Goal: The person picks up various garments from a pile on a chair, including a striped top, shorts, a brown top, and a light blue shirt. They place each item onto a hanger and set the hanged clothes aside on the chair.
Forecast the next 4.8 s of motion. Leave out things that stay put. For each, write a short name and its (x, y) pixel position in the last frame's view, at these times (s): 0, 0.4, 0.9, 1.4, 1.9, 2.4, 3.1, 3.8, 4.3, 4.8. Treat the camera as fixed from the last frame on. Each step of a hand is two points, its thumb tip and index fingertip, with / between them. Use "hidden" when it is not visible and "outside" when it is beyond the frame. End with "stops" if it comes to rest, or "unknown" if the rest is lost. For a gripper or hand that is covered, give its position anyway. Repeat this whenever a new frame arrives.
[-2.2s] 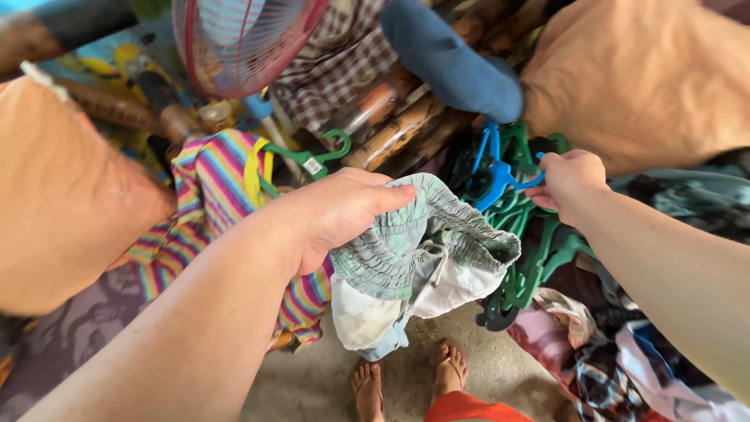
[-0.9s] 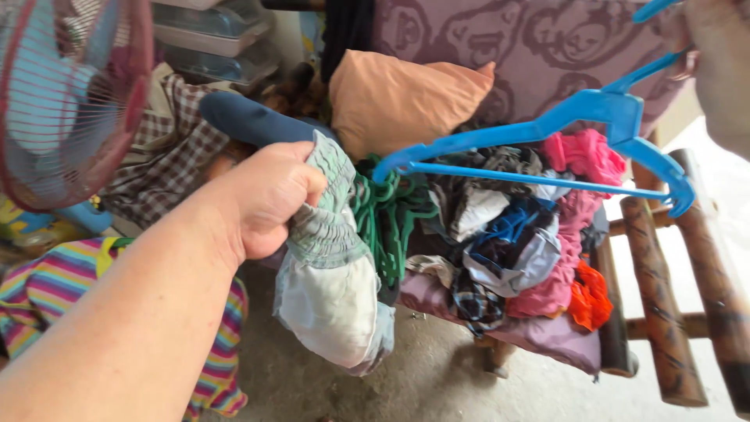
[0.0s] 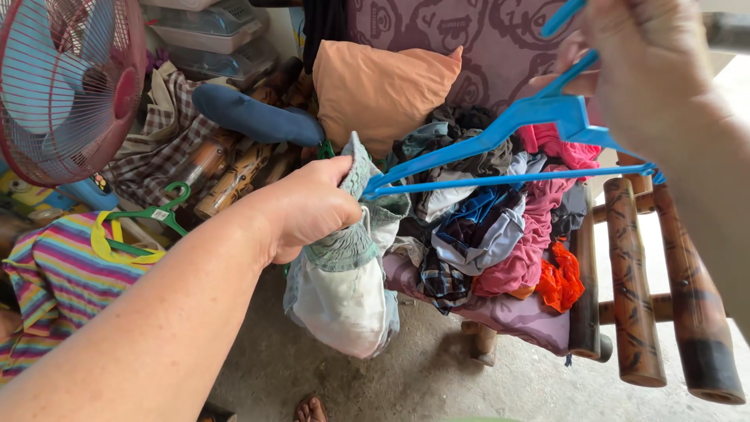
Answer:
green-grey shorts with white pockets: (346, 258) (344, 255) (343, 268) (312, 242) (328, 250) (335, 240) (325, 233) (409, 208) (310, 196) (33, 326)
blue plastic hanger: (533, 135) (535, 124) (459, 174) (440, 110) (331, 59) (315, 120) (321, 120) (364, 85) (193, 74) outside
left hand: (355, 221)/(381, 196) (355, 214)/(389, 181) (389, 193)/(394, 167) (346, 144)/(360, 108) (189, 154)/(209, 94) (188, 193)/(211, 143) (209, 181)/(217, 132) (269, 197)/(261, 136) (173, 217)/(89, 219) outside
right hand: outside/(573, 29) (590, 12)/(584, 26) (520, 70)/(517, 60) (422, 255)/(431, 227) (483, 179)/(466, 163) (516, 148)/(485, 146) (481, 172)/(451, 122) (451, 133)/(451, 88) (284, 145)/(280, 131) outside

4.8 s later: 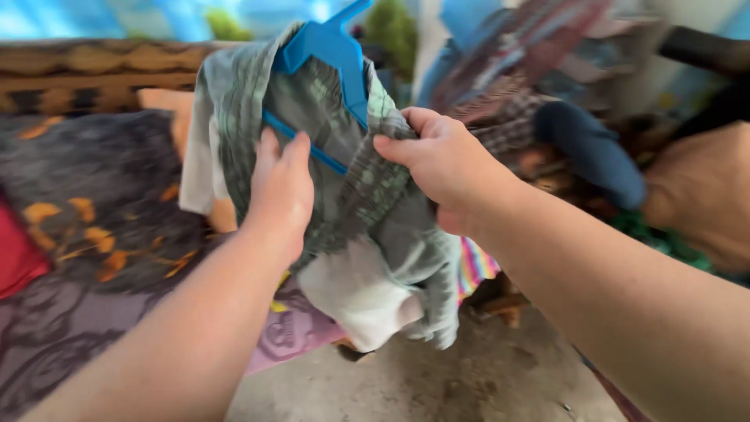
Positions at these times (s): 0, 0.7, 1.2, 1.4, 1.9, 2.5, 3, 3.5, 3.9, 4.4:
green-grey shorts with white pockets: (340, 199) (383, 219) (394, 218) (365, 184) stops
blue plastic hanger: (322, 64) (409, 156) (422, 169) stops
left hand: (301, 135)/(285, 120) (371, 164)/(353, 165) (414, 165)/(393, 167) (445, 163)/(424, 165) (658, 203)/(628, 199) outside outside outside outside outside
right hand: (375, 140)/(369, 130) (419, 189)/(419, 185) (442, 193)/(456, 188) (455, 191)/(461, 188) (657, 222)/(664, 219) outside outside outside outside outside

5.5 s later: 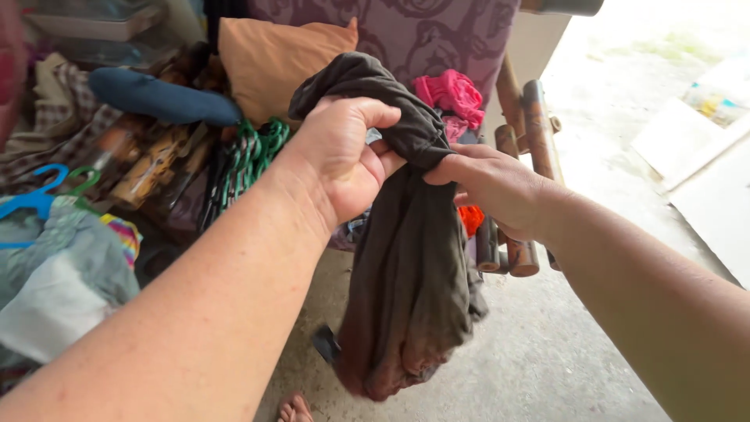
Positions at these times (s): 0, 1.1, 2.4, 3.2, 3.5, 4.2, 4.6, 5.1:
dark brown top: (408, 246) (334, 256) (305, 294) (338, 241) (308, 320) (337, 313) (340, 300) (315, 298)
left hand: (393, 109)/(396, 92) (267, 124)/(286, 147) (348, 151)/(355, 160) (308, 233)/(303, 230) (299, 192)/(330, 201) (218, 202)/(186, 193) (269, 265)/(223, 220) (193, 200)/(187, 200)
right hand: (432, 171)/(421, 168) (435, 253)/(429, 235) (318, 260)/(319, 176) (388, 134)/(361, 145) (330, 271)/(365, 263) (367, 267)/(364, 236) (393, 176)/(377, 203) (432, 267)/(436, 236)

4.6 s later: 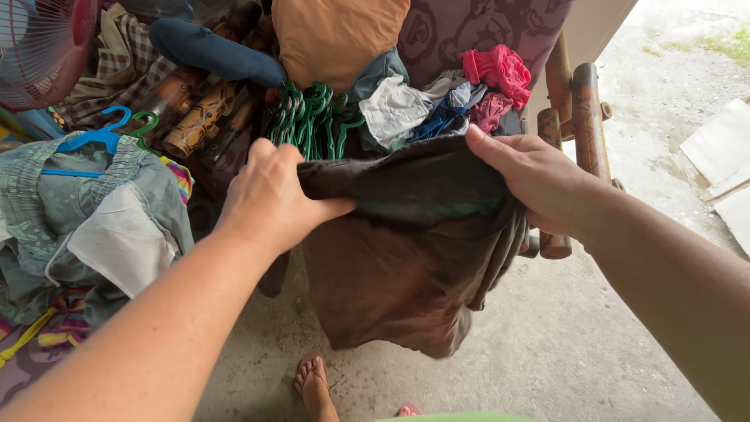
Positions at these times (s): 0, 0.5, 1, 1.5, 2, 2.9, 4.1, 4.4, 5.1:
dark brown top: (404, 246) (375, 245) (374, 259) (373, 271) (347, 241) (238, 125) (206, 97) (212, 103) (194, 172)
black plastic hanger: hidden hidden hidden hidden hidden hidden (272, 118) (288, 114) (320, 52)
left hand: (336, 208)/(300, 160) (279, 135)/(270, 137) (191, 108)/(196, 136) (220, 165)/(218, 166) (199, 170)/(207, 165) (84, 73)/(114, 80) (146, 62)/(162, 65) (165, 92)/(171, 71) (187, 93)/(191, 91)
right hand: (473, 134)/(446, 163) (484, 236)/(489, 208) (472, 248)/(474, 222) (477, 232)/(472, 229) (468, 160)/(472, 156) (344, 37)/(331, 50) (284, 98)/(288, 99) (316, 93)/(317, 96) (394, 11)/(390, 13)

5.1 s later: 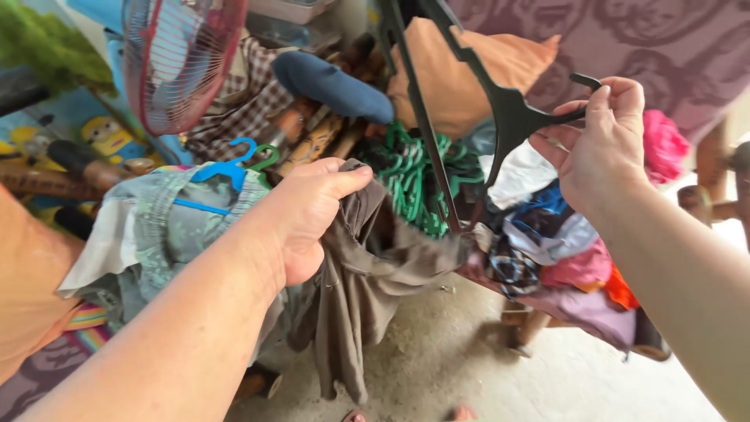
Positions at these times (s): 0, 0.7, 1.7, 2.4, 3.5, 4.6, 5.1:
dark brown top: (363, 270) (434, 421) outside outside outside outside outside
black plastic hanger: (486, 117) (641, 296) (667, 365) outside (531, 273) (594, 295) (593, 271)
left hand: (371, 177)/(373, 174) (451, 299)/(454, 309) (579, 355)/(554, 343) (669, 309)/(611, 291) (480, 399)/(410, 366) (502, 358)/(446, 327) (475, 339)/(482, 290)
right hand: (604, 88)/(595, 88) outside outside/(748, 261) (533, 373)/(516, 356) (672, 334)/(640, 309) (662, 336)/(641, 314) (676, 333)/(649, 313)

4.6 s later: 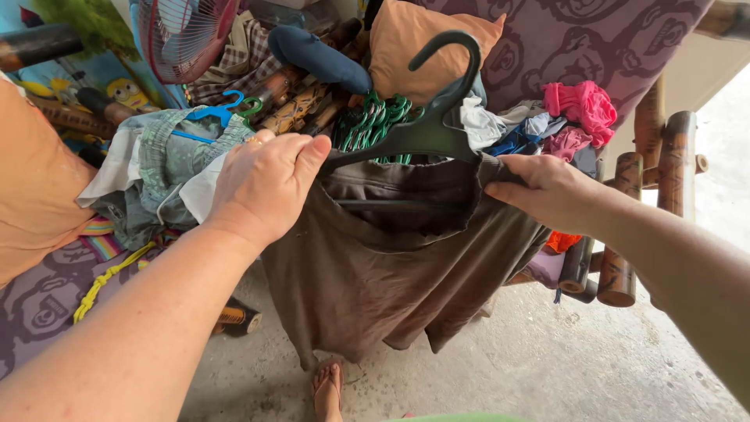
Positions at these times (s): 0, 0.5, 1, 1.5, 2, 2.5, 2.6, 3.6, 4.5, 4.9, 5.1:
dark brown top: (393, 264) (393, 256) (387, 253) (239, 217) (61, 244) (27, 214) (43, 201) (131, 201) (168, 170) stops
black plastic hanger: (422, 141) (412, 114) (355, 115) (20, 21) outside outside outside (144, 69) (223, 120) stops
left hand: (329, 143)/(315, 151) (324, 146)/(331, 118) (280, 161)/(285, 129) (74, 189)/(4, 201) (166, 325)/(179, 333) (72, 272)/(148, 314) (40, 274)/(111, 283) (121, 245)/(110, 256) (209, 122)/(188, 106) (288, 96)/(277, 78) (355, 92)/(351, 78)
right hand: (490, 191)/(485, 185) (483, 174)/(475, 169) (430, 179)/(425, 179) (127, 96)/(118, 120) outside outside outside (150, 81)/(144, 103) (244, 103)/(257, 96) (310, 90)/(327, 83) (390, 89)/(407, 89)

